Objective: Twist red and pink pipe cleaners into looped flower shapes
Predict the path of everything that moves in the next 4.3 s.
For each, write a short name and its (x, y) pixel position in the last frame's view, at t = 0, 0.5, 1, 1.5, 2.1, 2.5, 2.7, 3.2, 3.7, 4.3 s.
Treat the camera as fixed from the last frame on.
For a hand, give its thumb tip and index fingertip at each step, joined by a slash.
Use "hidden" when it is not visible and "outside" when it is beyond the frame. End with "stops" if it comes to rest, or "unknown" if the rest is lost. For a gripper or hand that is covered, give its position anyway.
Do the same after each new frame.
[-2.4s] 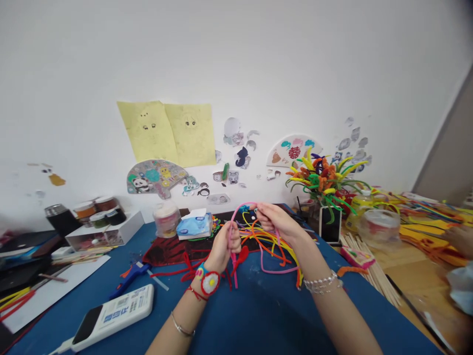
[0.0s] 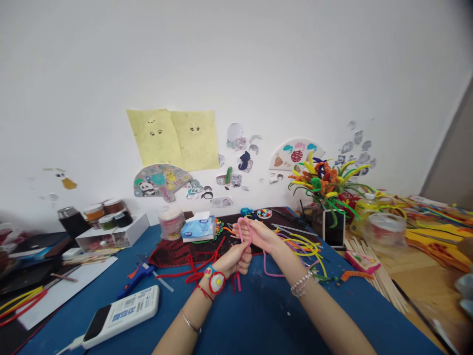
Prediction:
pink pipe cleaner: (243, 232) (251, 231) (254, 231) (253, 232) (251, 231) (252, 234) (249, 233) (251, 235) (252, 236) (258, 233)
left hand: (251, 239)/(247, 253) (257, 251)/(263, 253) (260, 247)/(266, 259) (259, 246)/(268, 260) (256, 245)/(263, 256) (261, 253)/(267, 264) (260, 257)/(259, 265) (254, 251)/(250, 262) (254, 261)/(261, 259) (257, 252)/(264, 262)
right hand: (246, 219)/(241, 222) (251, 214)/(247, 216) (257, 213)/(252, 213) (256, 216)/(251, 213) (257, 214)/(252, 214) (255, 216)/(250, 216) (252, 216)/(251, 222) (253, 217)/(252, 223) (253, 217)/(253, 218) (261, 213)/(261, 214)

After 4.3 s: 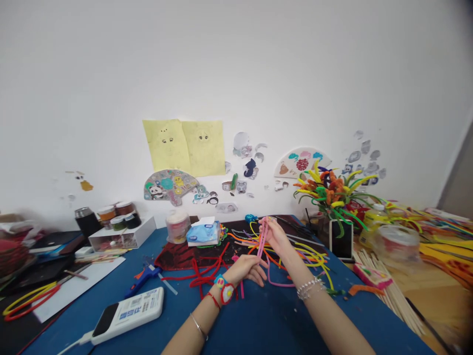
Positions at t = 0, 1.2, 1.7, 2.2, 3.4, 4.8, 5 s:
left hand: (261, 258)/(268, 269) (262, 261)/(261, 260) (266, 266)/(265, 264) (267, 264)/(268, 266) (266, 261)/(266, 263) (263, 256)/(258, 261) (266, 258)/(264, 261)
right hand: (265, 220)/(266, 221) (266, 219)/(267, 224) (265, 219)/(266, 225) (264, 219)/(264, 225) (263, 220)/(263, 228) (260, 222)/(253, 224) (260, 220)/(256, 222)

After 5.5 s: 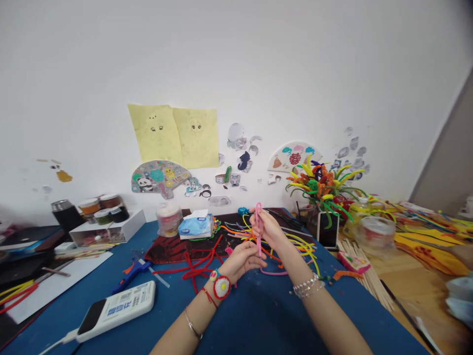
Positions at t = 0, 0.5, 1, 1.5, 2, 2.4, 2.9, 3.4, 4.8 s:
pink pipe cleaner: (259, 229) (259, 229) (258, 231) (259, 231) (257, 231) (260, 233) (264, 231) (259, 229) (250, 224)
left hand: (259, 248)/(258, 251) (260, 249)/(259, 251) (261, 246)/(266, 253) (264, 249)/(270, 255) (265, 251)/(266, 258) (265, 252)/(266, 260) (268, 254)/(270, 267) (260, 248)/(262, 260) (251, 241)/(251, 251)

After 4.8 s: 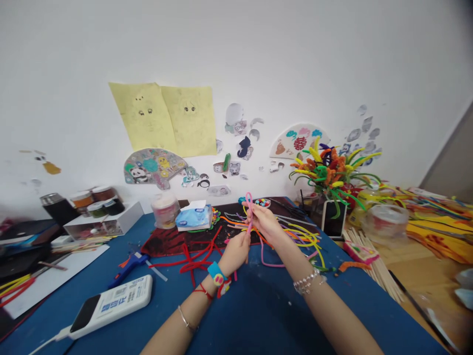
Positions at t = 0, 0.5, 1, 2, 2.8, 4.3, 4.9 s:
pink pipe cleaner: (250, 216) (251, 213) (254, 226) (253, 223) (227, 222) (220, 228) (223, 230)
left hand: (251, 234)/(250, 244) (248, 241)/(247, 242) (252, 244)/(249, 246) (247, 227)/(251, 232) (228, 213)/(233, 221) (221, 211)/(222, 217) (222, 213)/(225, 218)
right hand: (251, 207)/(244, 203) (252, 209)/(248, 204) (257, 201)/(254, 209) (254, 203)/(245, 207) (245, 211)/(246, 219) (224, 232)/(225, 238) (220, 236)/(222, 244)

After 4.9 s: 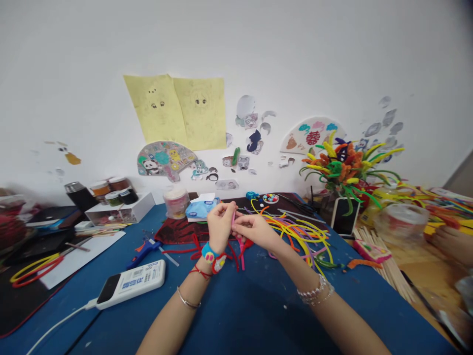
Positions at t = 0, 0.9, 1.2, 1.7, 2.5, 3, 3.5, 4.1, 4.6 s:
left hand: (234, 204)/(237, 209) (242, 209)/(243, 210) (239, 207)/(241, 208) (231, 206)/(235, 210) (236, 212)/(240, 215) (236, 213)/(234, 211) stops
right hand: (232, 226)/(234, 233) (239, 223)/(238, 229) (237, 222)/(236, 229) (237, 220)/(239, 224) (236, 223)/(236, 238) (234, 226)/(237, 240) stops

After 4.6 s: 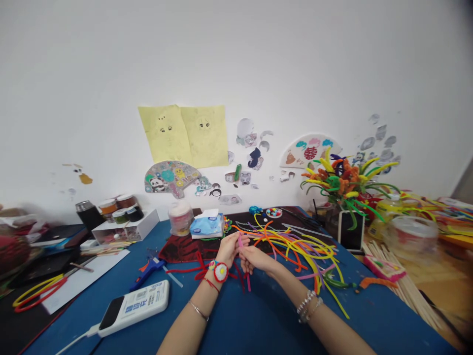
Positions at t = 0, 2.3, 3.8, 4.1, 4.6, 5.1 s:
pink pipe cleaner: (242, 243) (242, 232) (265, 258) (261, 254) (253, 238) (262, 245)
black-handled scissors: hidden (296, 208) (283, 235) (281, 237) (278, 256) hidden
left hand: (241, 233)/(244, 233) (245, 230)/(243, 231) (268, 255)/(267, 260) (264, 250)/(260, 252) (254, 236)/(255, 233) (263, 244)/(264, 244)
right hand: (238, 247)/(243, 260) (297, 214)/(303, 215) (268, 253)/(270, 248) (267, 252)/(270, 249) (276, 251)/(273, 246) (265, 254)/(263, 248)

